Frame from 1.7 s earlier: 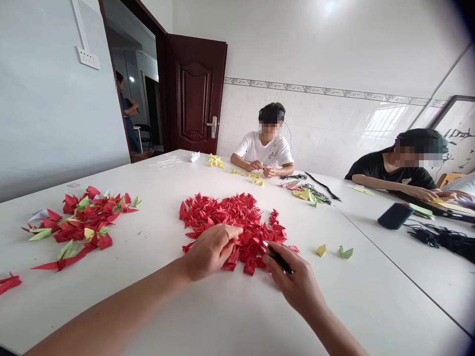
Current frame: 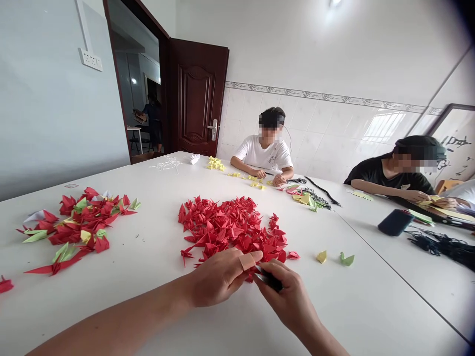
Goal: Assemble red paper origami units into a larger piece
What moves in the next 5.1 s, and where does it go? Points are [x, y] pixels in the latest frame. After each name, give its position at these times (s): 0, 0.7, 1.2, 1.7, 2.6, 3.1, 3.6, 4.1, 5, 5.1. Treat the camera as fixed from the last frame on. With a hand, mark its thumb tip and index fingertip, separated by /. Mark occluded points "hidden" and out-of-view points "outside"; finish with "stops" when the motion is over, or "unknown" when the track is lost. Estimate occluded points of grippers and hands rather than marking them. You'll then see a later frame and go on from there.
black thread snips: [269, 279] [292, 258] [302, 255] [285, 257] [274, 279] [289, 266] [279, 272] [279, 268] [301, 249] [301, 248]
red paper crane: hidden hidden [126, 239] [273, 255] [268, 257] [265, 258] [254, 254] [258, 257] [236, 234] hidden
left hand: [243, 273]/[261, 256] [145, 219]/[153, 219] [129, 243]/[135, 242] [265, 268]/[280, 257] [257, 277]/[281, 256] [260, 263]/[266, 258] [248, 253]/[258, 247] [255, 258]/[263, 252] [235, 237]/[238, 229] [231, 234]/[234, 218]
right hand: [255, 273]/[253, 275] [278, 256]/[281, 254] [289, 250]/[289, 252] [276, 254]/[270, 254] [270, 279]/[258, 275] [274, 260]/[270, 258] [266, 266]/[262, 269] [269, 262]/[270, 279] [292, 243]/[289, 248] [292, 243]/[290, 248]

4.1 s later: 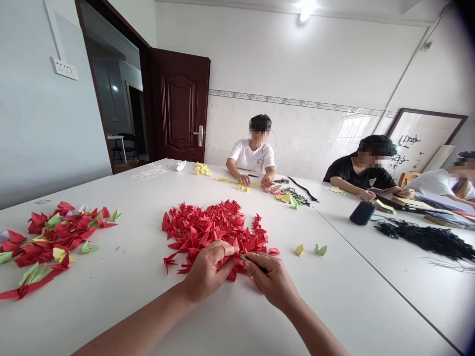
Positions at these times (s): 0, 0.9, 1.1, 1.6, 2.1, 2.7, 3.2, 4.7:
black thread snips: [256, 265] [279, 246] [279, 244] [281, 243] [278, 245] [278, 248] [278, 247] [287, 246]
red paper crane: [237, 257] [218, 237] hidden hidden hidden hidden hidden hidden
left hand: [234, 258]/[242, 251] [217, 240]/[220, 233] [213, 238]/[215, 222] [222, 245]/[229, 235] unknown
right hand: [246, 260]/[248, 276] [269, 241]/[269, 246] [270, 241]/[270, 246] [273, 239]/[273, 251] [270, 240]/[269, 250] [270, 241]/[266, 249] [269, 241]/[267, 250] [278, 238]/[273, 240]

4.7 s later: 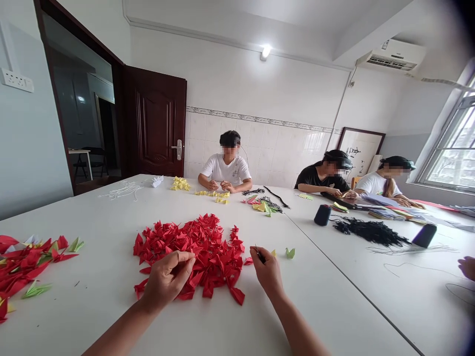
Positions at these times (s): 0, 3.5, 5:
black thread snips: [260, 256] [261, 252] [219, 269]
right hand: [252, 249]/[249, 251] [254, 246]/[251, 245] [223, 274]/[216, 266]

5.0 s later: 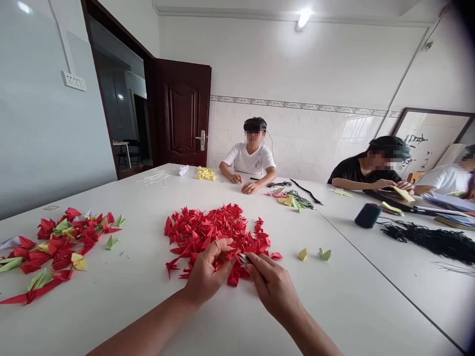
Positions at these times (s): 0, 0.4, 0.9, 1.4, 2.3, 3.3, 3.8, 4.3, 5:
black thread snips: [246, 259] [242, 264] [267, 255] [280, 250] [269, 260] [242, 211] [256, 211] [247, 226] [231, 251]
pile of red paper cranes: [215, 235] [215, 235] [215, 235] [215, 235] [214, 239] [226, 198] [235, 180] stops
red paper crane: [232, 254] [232, 258] [229, 252] [223, 246] hidden hidden hidden hidden hidden
left hand: [233, 259]/[233, 243] [233, 265]/[237, 248] [226, 255]/[233, 247] [221, 248]/[228, 241] [194, 272]/[186, 232] [221, 214]/[212, 196] [220, 210]/[214, 197] [208, 215]/[206, 201] [192, 215]/[180, 205]
right hand: [250, 265]/[242, 256] [248, 267]/[239, 260] [262, 252]/[256, 244] [274, 244]/[270, 248] [252, 269]/[265, 264] [234, 211]/[243, 209] [245, 215]/[252, 216] unknown

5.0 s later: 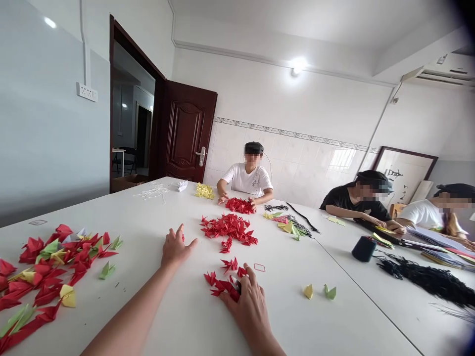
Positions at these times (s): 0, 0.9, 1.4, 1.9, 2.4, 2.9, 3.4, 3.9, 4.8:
black thread snips: [237, 285] [234, 261] [241, 269] [241, 247] [242, 246] [242, 246] [242, 246] [242, 246] [246, 245]
small bunch of red paper cranes: [226, 281] [224, 256] [236, 246] [238, 235] [238, 234] stops
left hand: [195, 239]/[182, 226] [223, 275]/[217, 241] [234, 258]/[225, 228] [236, 245]/[228, 222] [238, 244]/[229, 222] [238, 243]/[229, 223] [238, 244]/[228, 223] [238, 244]/[229, 224] [236, 236]/[227, 219]
right hand: [226, 292]/[235, 286] [231, 258]/[236, 259] [238, 267]/[243, 268] [241, 246]/[242, 249] [241, 245]/[243, 248] [241, 244]/[243, 247] [241, 244]/[242, 247] [242, 244]/[243, 248] [244, 244]/[247, 247]

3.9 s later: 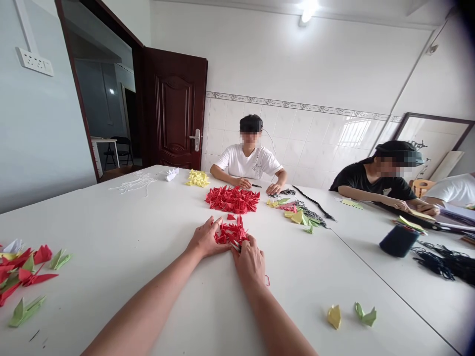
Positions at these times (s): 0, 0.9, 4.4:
pile of mixed-color paper cranes: [19, 271] [19, 271] [116, 289]
left hand: [232, 245]/[221, 218] [229, 235]/[218, 212] [70, 231]/[101, 244]

